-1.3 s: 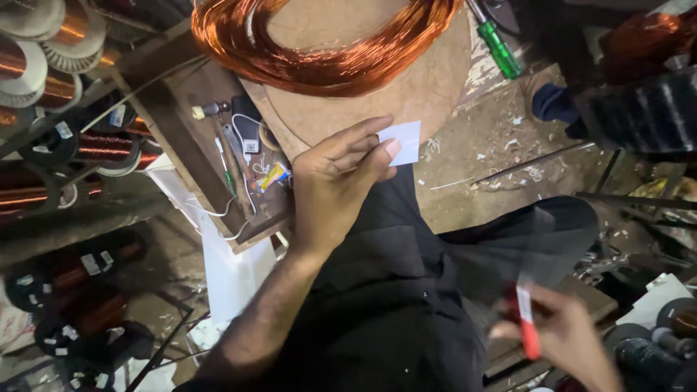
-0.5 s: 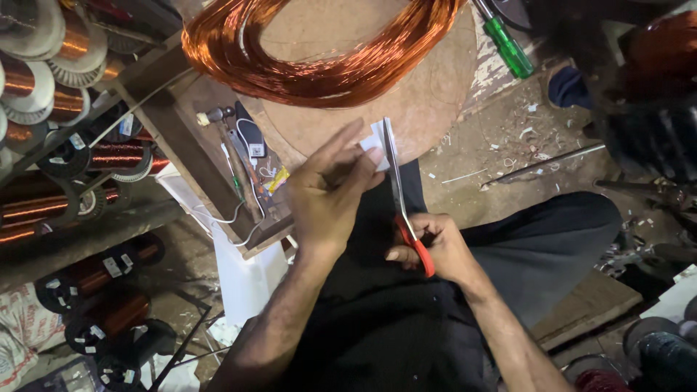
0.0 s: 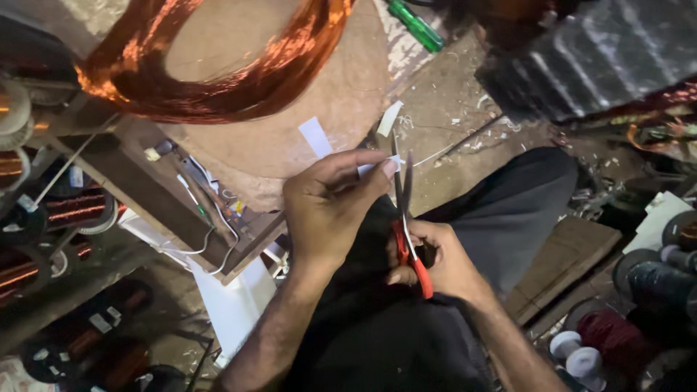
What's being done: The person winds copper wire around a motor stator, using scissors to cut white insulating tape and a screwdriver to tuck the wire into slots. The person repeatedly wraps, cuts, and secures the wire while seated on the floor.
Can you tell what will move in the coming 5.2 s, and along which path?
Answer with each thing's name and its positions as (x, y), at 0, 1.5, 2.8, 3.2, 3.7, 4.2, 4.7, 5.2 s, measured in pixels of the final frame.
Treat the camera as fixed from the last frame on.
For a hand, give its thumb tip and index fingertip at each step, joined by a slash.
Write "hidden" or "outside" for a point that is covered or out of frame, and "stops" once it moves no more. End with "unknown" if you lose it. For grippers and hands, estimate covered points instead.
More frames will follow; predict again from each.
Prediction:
red-handled scissors: (404, 223) (370, 270) stops
white insulating paper piece: (390, 164) (433, 207) (590, 71) (602, 51) hidden hidden hidden hidden
motor stator with copper windings: (588, 60) (588, 60) (560, 10) outside outside outside outside outside
left hand: (385, 170)/(380, 157) (404, 201)/(419, 195) outside outside outside (455, 14)/outside (431, 13)/outside outside
right hand: (386, 280)/(393, 250) (438, 214)/(440, 201) (584, 71)/(606, 66) (600, 67)/(618, 51) (582, 59)/(598, 49) (581, 56)/(571, 72) (572, 35)/(583, 71) (521, 120)/(541, 85)

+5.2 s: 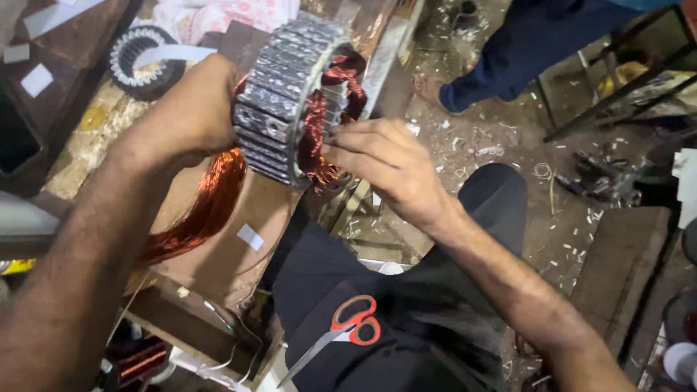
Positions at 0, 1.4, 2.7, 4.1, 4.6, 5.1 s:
motor stator with copper windings: (292, 100) (333, 112) (329, 65) (353, 106) (352, 91) (350, 73)
metal vise handle rod: hidden hidden (456, 99) (404, 154) (399, 157) (411, 148)
left hand: (263, 128)/(259, 120) (266, 157)/(260, 100) outside/(268, 32) (297, 46)/(284, 45) unknown
right hand: (351, 174)/(336, 151) (352, 193)/(366, 176) (374, 150)/(405, 99) (388, 140)/(367, 156) (391, 149)/(376, 182) (403, 164)/(394, 201)

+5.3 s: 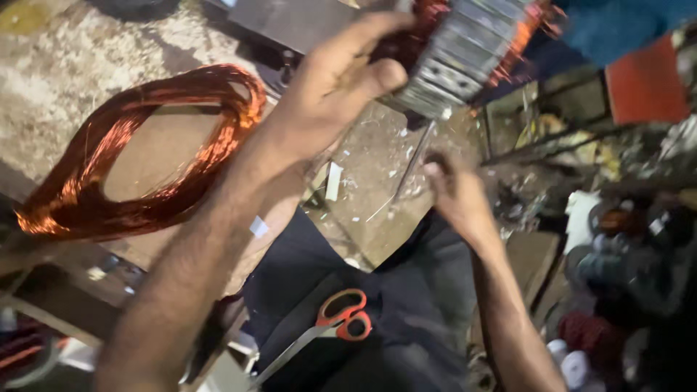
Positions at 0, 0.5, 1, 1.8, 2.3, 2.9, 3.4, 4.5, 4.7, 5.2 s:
motor stator with copper windings: (463, 54) (512, 16) outside (464, 64) (415, 86) (412, 51) (402, 52) (404, 74) (407, 76) (418, 79)
green-handled screwdriver: (316, 119) (316, 119) (316, 119) (316, 119) (387, 123) (486, 130) (490, 105) (505, 162) (492, 170) (495, 160)
left hand: (402, 77)/(413, 32) (418, 62)/(427, 49) (439, 90)/outside (418, 124)/(349, 38) (405, 56)/outside (398, 55)/(380, 89) (388, 59)/(368, 89) (385, 72)/(343, 103) (395, 74)/(342, 107) (426, 65)/(368, 90)
right hand: (432, 162)/(428, 158) (476, 102)/(503, 77) (457, 105)/(505, 72) (423, 152)/(470, 133) (321, 153)/(325, 113) (473, 163)/(481, 127) (490, 135)/(475, 92) (486, 160)/(485, 142) (471, 167)/(469, 145) (469, 156)/(468, 134)

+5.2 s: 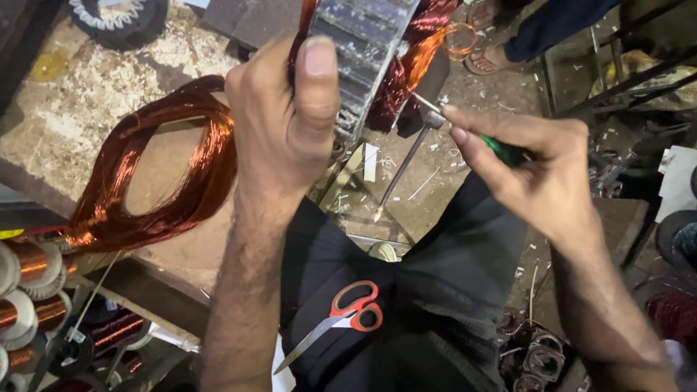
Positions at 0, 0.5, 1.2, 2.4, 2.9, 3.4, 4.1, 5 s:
motor stator with copper windings: (365, 60) (366, 67) (366, 18) stops
green-handled screwdriver: (485, 139) (486, 143) (459, 230) (375, 177) (294, 110) stops
large bundle of copper coils: (158, 169) (158, 169) (158, 169) (158, 169) (171, 160) (151, 172) (167, 151) (167, 151)
single copper wire coil: hidden hidden hidden hidden hidden (168, 201) (245, 240) (232, 176)
left hand: (326, 54)/(315, 82) (306, 113)/(303, 74) outside/(271, 345) (107, 212)/(90, 211) (140, 128)/(131, 119) (76, 250)/(59, 233) (162, 257)/(148, 223) (103, 136)/(101, 128)
right hand: (459, 136)/(454, 110) (475, 151)/(471, 119) (449, 229)/(451, 214) (378, 183)/(372, 160) (356, 148)/(363, 120) (364, 261)/(362, 246) (349, 230)/(338, 215) (322, 167)/(317, 152)

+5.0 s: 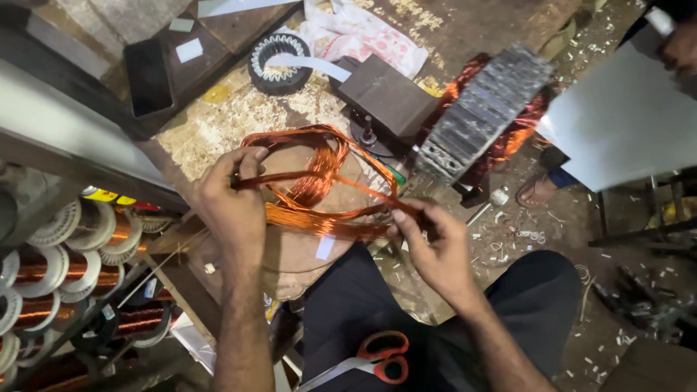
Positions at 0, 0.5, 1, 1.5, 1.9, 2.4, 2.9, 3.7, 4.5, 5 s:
large bundle of copper coils: (310, 174) (310, 174) (310, 174) (310, 174) (310, 174) (285, 180) (277, 166) stops
single copper wire coil: (327, 205) (300, 211) (289, 243) (409, 274) (471, 315) (478, 309) (503, 303) (486, 296) (505, 252) (518, 245)
left hand: (253, 152)/(253, 146) (236, 117)/(246, 122) (179, 127)/(202, 122) (338, 191)/(321, 158) (330, 182)/(341, 155) (275, 134)/(278, 128) (504, 333)/(526, 311) (463, 343)/(458, 356) (410, 234)/(420, 287) (464, 246)/(460, 264)
right hand: (398, 217)/(395, 205) (380, 294)/(383, 278) (357, 333)/(362, 326) (500, 369)/(507, 355) outside/(581, 391) outside/(565, 382) outside (519, 204)/(513, 203) (520, 293)/(607, 242) (472, 268)/(579, 247)

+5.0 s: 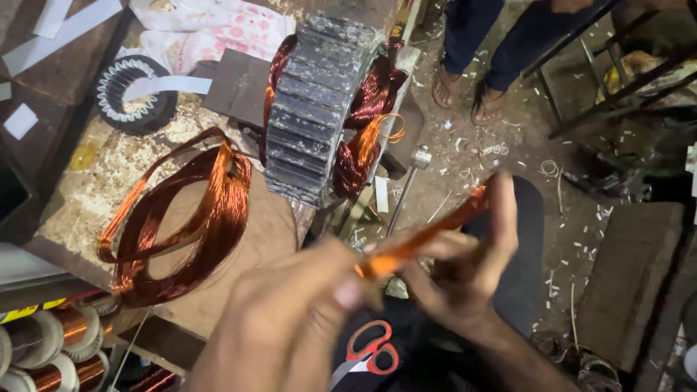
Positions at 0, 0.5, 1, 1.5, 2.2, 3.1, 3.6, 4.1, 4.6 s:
red-handled scissors: (355, 365) (355, 365) (355, 365) (355, 365) (355, 365) (355, 365) (355, 365) (355, 365) (368, 356)
white insulating paper strip: (264, 278) (264, 278) (264, 278) (264, 278) (264, 278) (264, 278) (264, 278) (312, 273) (303, 267)
motor stator with copper windings: (325, 111) (325, 111) (327, 115) (327, 111) (323, 113) (332, 112) (279, 166) stops
single copper wire coil: (419, 240) (407, 137) (453, 113) (459, 112) (485, 110) (487, 120) (309, 239) stops
left hand: (349, 278)/(362, 289) (266, 121)/(277, 101) (300, 136)/(286, 125) (315, 138)/(314, 121) (309, 138)/(306, 125) (305, 121)/(309, 112) (213, 253)/(205, 238) (302, 289)/(291, 264) (292, 281)/(286, 256)
right hand: (403, 256)/(488, 211) (397, 194)/(428, 156) (387, 174)/(402, 139) (392, 173)/(395, 141) (400, 183)/(397, 160) (429, 180)/(394, 151) (297, 291)/(275, 270) (338, 280)/(329, 255) (417, 356)/(382, 332)

